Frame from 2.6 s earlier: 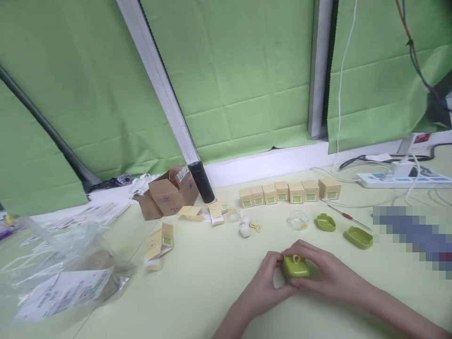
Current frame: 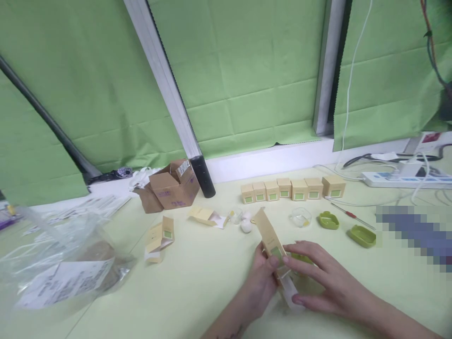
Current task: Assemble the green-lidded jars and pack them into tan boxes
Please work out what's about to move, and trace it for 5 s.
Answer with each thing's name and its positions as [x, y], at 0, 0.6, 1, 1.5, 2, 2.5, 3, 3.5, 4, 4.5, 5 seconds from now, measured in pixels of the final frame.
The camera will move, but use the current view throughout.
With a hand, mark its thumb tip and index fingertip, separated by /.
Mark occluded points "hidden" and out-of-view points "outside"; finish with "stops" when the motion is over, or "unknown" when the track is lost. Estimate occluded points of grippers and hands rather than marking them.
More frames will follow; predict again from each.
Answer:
green jar lid: [302, 258] [302, 258] [302, 258] [302, 258] [302, 258] [302, 258] [302, 258] [299, 226] [296, 262] hidden hidden
tan box with green label: [274, 250] [275, 268] [267, 261] [255, 248] [263, 245] [270, 249] [277, 254] [298, 270] [297, 274] [293, 263] [290, 260]
right hand: [298, 290]/[283, 262] [286, 292]/[267, 272] [283, 280]/[271, 264] [297, 298]/[274, 276] [297, 284]/[280, 262] [297, 273]/[285, 266] [295, 266]/[287, 245] [297, 241]/[291, 219] [296, 272]/[287, 261] [296, 252]/[291, 248] [292, 249]/[282, 243]

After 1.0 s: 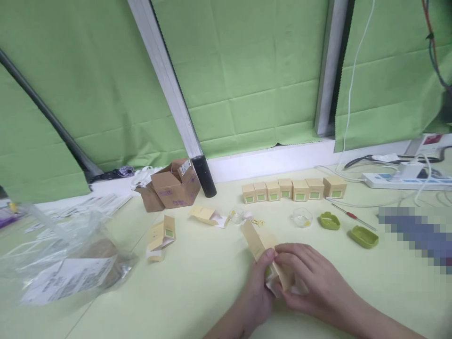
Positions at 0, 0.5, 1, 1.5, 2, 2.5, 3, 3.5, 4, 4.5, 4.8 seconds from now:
green jar lid: [305, 259] [305, 259] [305, 259] [305, 259] [305, 259] [301, 225] [298, 261] hidden hidden hidden hidden
tan box with green label: [268, 259] [257, 247] [264, 243] [271, 248] [279, 252] [299, 269] [298, 273] [294, 262] [291, 259] [293, 261] [293, 262]
left hand: [270, 249]/[279, 246] [256, 239]/[256, 227] [282, 264]/[262, 225] [273, 248]/[269, 230] [280, 257]/[269, 232] [296, 293]/[280, 254] [299, 291]/[293, 252] [292, 279]/[280, 247] [294, 280]/[274, 243] [295, 280]/[279, 244] [295, 282]/[286, 252]
right hand: [284, 279]/[273, 262] [298, 297]/[276, 275] [298, 282]/[281, 261] [298, 272]/[286, 265] [296, 265]/[288, 244] [298, 241]/[292, 218] [298, 271]/[288, 260] [297, 251]/[292, 247] [293, 248]/[283, 242] [288, 243]/[282, 245] [288, 243]/[281, 239]

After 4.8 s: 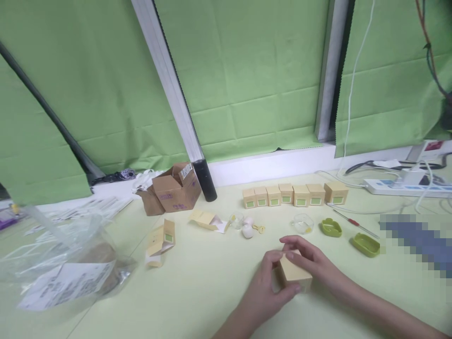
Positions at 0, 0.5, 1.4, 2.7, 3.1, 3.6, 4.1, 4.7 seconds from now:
tan box with green label: [295, 271] [232, 198] [238, 202] stops
green jar lid: [331, 228] [331, 228] [331, 228] [284, 268] [284, 248] [288, 254] [290, 256] [291, 264]
small yellow loop handle: [259, 228] [259, 228] [259, 228] [259, 230] [299, 238] hidden hidden hidden
left hand: [298, 292]/[288, 260] [237, 198]/[229, 189] [247, 242]/[255, 230] [291, 291]/[289, 260] [282, 252]/[280, 234] [290, 262]/[292, 247] [298, 266]/[301, 249] [292, 267]/[295, 262]
right hand: [290, 251]/[282, 246] [290, 242]/[283, 243] [295, 243]/[287, 243] [262, 227]/[264, 226] [300, 241]/[298, 235] [295, 257]/[295, 260] [297, 257]/[296, 260] [298, 261]/[298, 270]

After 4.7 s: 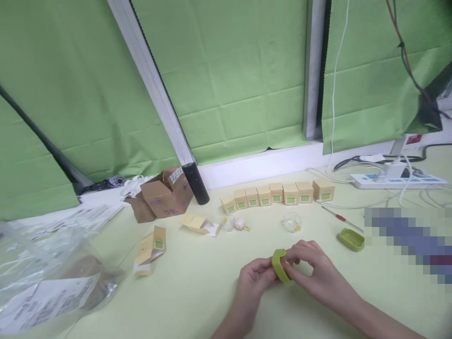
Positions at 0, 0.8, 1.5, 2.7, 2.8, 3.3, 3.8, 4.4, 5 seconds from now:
green jar lid: [281, 266] [285, 285] [233, 234] [269, 282] [269, 283] [274, 291] [277, 296] [272, 286] [288, 259]
white egg-shaped insert: hidden hidden [253, 279] [276, 278] [277, 277] [282, 287] [280, 291] [276, 282] [280, 259]
small yellow loop handle: hidden [281, 280] hidden hidden hidden hidden hidden hidden [295, 274]
left hand: [278, 270]/[282, 264] [284, 281]/[272, 279] [229, 238]/[232, 225] [269, 263]/[281, 275] [269, 263]/[282, 274] [275, 277]/[282, 284] [272, 282]/[278, 284] [267, 274]/[285, 275] [232, 227]/[231, 216]
right hand: [284, 263]/[284, 272] [286, 304]/[277, 272] [259, 272]/[249, 244] [278, 290]/[265, 268] [279, 288]/[265, 268] [281, 293]/[266, 283] [280, 298]/[269, 295] [280, 298]/[261, 275] [288, 243]/[278, 250]

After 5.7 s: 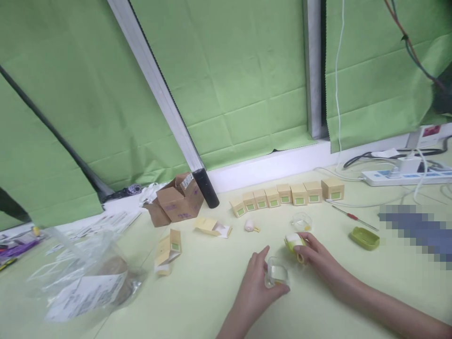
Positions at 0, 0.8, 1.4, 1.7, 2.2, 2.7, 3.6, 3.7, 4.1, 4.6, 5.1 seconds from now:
green jar lid: [297, 248] [279, 271] [282, 275] [281, 275] [289, 255] stops
small yellow loop handle: [295, 267] [282, 263] [284, 266] [283, 270] [289, 248] stops
clear plastic jar: [277, 273] [281, 281] [280, 283] [284, 276] [291, 265] stops
tan box with green label: [208, 226] [208, 226] [208, 226] [208, 226] [206, 228] [262, 240] [272, 236] [263, 243] [258, 249] [272, 258] [260, 252]
left hand: [286, 292]/[273, 255] [300, 295]/[284, 273] [304, 299]/[283, 275] [307, 309]/[284, 273] [216, 244]/[216, 221] [277, 257]/[257, 227] [242, 256]/[255, 230] [268, 265]/[255, 232] [264, 262]/[257, 234] [274, 262]/[270, 240] [268, 261]/[253, 235]
right hand: [295, 246]/[292, 238] [294, 285]/[280, 271] [297, 290]/[283, 275] [295, 290]/[282, 280] [297, 256]/[287, 227] [296, 254]/[290, 223] [298, 246]/[296, 237] [294, 270]/[285, 240] [296, 282]/[284, 247] [290, 272]/[282, 249] [301, 244]/[293, 230]

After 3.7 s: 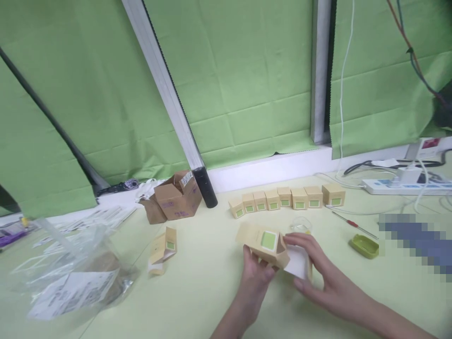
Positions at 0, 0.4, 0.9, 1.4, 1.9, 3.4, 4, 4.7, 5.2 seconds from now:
green jar lid: [292, 259] [292, 259] [292, 259] [292, 259] [295, 236] hidden hidden hidden hidden
small yellow loop handle: [290, 252] [290, 252] [290, 252] [290, 252] [308, 234] hidden hidden hidden hidden
clear plastic jar: [292, 269] [292, 269] [292, 269] [292, 269] [287, 241] hidden hidden hidden hidden
tan box with green label: [265, 245] [260, 251] [273, 261] [260, 255] [309, 293] [295, 279] [292, 279] [224, 216] [224, 216]
tan box with green label: [162, 248] [162, 248] [162, 248] [162, 248] [162, 248] [162, 248] [162, 248] [160, 244] [226, 251]
left hand: [269, 268]/[255, 233] [265, 265]/[257, 236] [275, 266]/[271, 242] [268, 264]/[252, 236] [306, 320]/[290, 282] [298, 302]/[277, 258] [286, 293]/[276, 254] [191, 224]/[181, 217] [222, 252]/[221, 237]
right hand: [295, 275]/[287, 243] [296, 287]/[286, 251] [291, 277]/[284, 253] [303, 249]/[294, 233] [297, 245]/[292, 228] [286, 259]/[278, 263] [290, 250]/[282, 250] [288, 254]/[281, 255] [292, 246]/[288, 248]

